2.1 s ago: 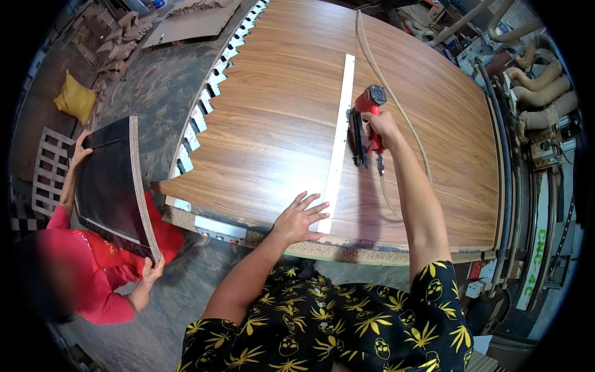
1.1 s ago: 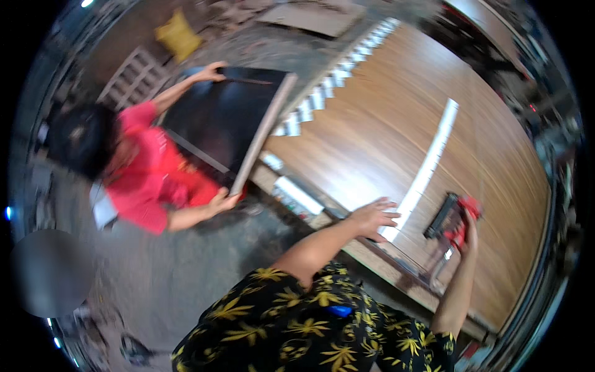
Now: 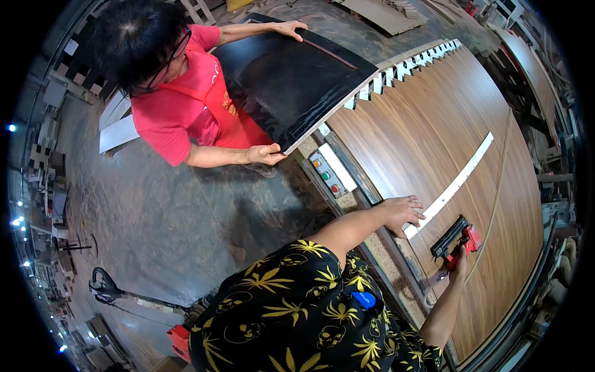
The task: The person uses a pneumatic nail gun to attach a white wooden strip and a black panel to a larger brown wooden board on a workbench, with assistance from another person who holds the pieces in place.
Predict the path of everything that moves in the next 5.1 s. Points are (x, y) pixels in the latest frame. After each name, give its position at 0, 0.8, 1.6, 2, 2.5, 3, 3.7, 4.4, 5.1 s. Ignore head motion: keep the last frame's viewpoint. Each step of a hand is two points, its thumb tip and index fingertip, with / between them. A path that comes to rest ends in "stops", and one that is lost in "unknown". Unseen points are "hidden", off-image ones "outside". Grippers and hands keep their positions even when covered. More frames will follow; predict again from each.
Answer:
left hand: (403, 238)/(417, 226) (411, 234)/(422, 216) (279, 138)/(294, 130) (288, 115)/(306, 107) (298, 105)/(316, 97) (296, 106)/(314, 97) (303, 98)/(306, 92) (337, 122)/(339, 115) (379, 158)/(381, 151)

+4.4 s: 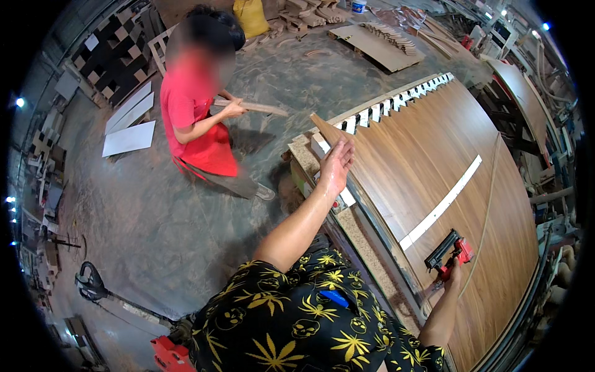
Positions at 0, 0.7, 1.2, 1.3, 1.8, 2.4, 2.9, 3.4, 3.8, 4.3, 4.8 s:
left hand: (341, 142)/(343, 138) (376, 176)/(378, 171) (383, 183)/(386, 177) (382, 183)/(384, 177) (380, 187)/(381, 179) stops

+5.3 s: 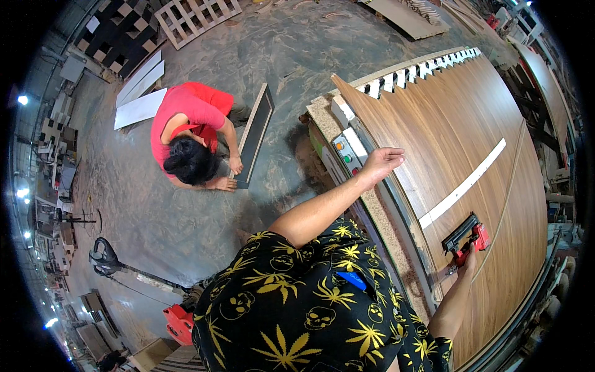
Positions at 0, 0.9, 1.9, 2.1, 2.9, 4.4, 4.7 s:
beige air hose: (510, 188) (510, 188) (510, 188) (509, 200) (513, 192) hidden hidden
left hand: (402, 159)/(404, 152) (402, 160)/(403, 152) (401, 177)/(404, 167) (400, 183)/(405, 174) (267, 227)/(266, 224) (247, 200)/(245, 187) (221, 174)/(170, 97)
right hand: (473, 241)/(467, 242) (473, 241)/(467, 241) (471, 240)/(465, 242) (468, 240)/(461, 242) (483, 229)/(480, 231) unknown

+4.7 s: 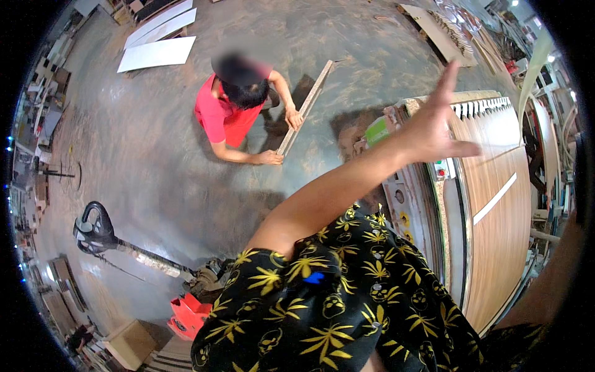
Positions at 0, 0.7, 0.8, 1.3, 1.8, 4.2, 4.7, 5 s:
red pneumatic nail gun: hidden hidden (551, 135) (368, 145) (313, 187) (287, 173) stops
beige air hose: hidden (414, 143) (379, 178) (346, 204) (374, 198) (336, 202) stops
left hand: (478, 155)/(452, 61) (362, 155)/(366, 151) (351, 174)/(354, 170) (296, 230)/(296, 227) (267, 206)/(265, 205) (269, 160)/(263, 159) stops

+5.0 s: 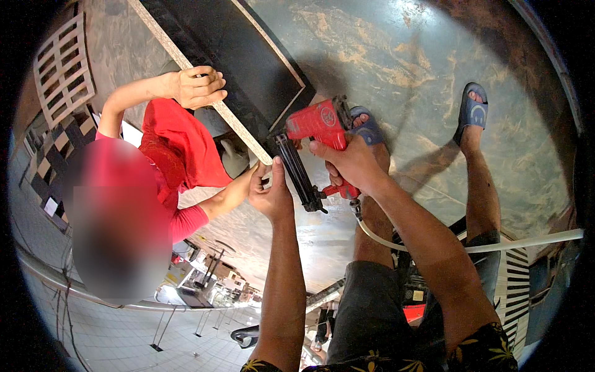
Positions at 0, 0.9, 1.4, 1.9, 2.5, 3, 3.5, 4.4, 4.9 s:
red pneumatic nail gun: (318, 146) (315, 149) (316, 147) (316, 147) (318, 146) (315, 147) (316, 144) (372, 148) (402, 157)
beige air hose: (468, 249) (466, 235) (467, 233) (467, 233) (467, 237) (466, 236) (466, 231) (537, 229) (559, 230)
left hand: (276, 159)/(268, 157) (276, 162)/(269, 159) (276, 161)/(268, 157) (276, 161)/(269, 157) (277, 161)/(270, 158) (276, 161)/(270, 160) (278, 161)/(269, 159) (289, 146)/(274, 146) (290, 133)/(280, 142)
right hand: (313, 147)/(325, 157) (311, 154)/(325, 163) (310, 154)/(321, 158) (309, 153)/(316, 157) (311, 149)/(323, 158) (311, 152)/(321, 158) (310, 149)/(320, 157) (372, 147)/(383, 158) (401, 153)/(410, 164)

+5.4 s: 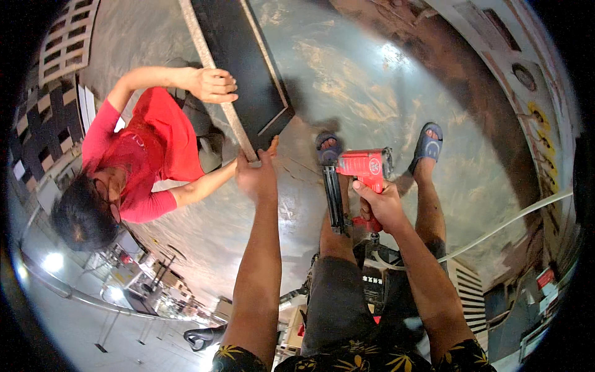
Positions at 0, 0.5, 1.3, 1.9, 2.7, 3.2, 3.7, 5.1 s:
red pneumatic nail gun: (359, 181) (363, 173) (371, 174) (377, 179) (375, 177) (376, 178) (380, 176) hidden
beige air hose: (475, 244) (480, 247) (493, 236) (515, 223) (522, 215) (521, 215) (522, 215) hidden
left hand: (261, 147)/(246, 148) (255, 144)/(244, 152) (252, 140)/(254, 139) (256, 118)/(264, 118) (276, 141)/(253, 127) (284, 162)/(262, 143) (304, 187)/(288, 173) unknown
right hand: (357, 183)/(362, 191) (362, 174)/(366, 185) (369, 174)/(371, 181) (376, 171)/(380, 178) (375, 173)/(378, 178) (375, 176)/(379, 180) (377, 173)/(382, 183) unknown

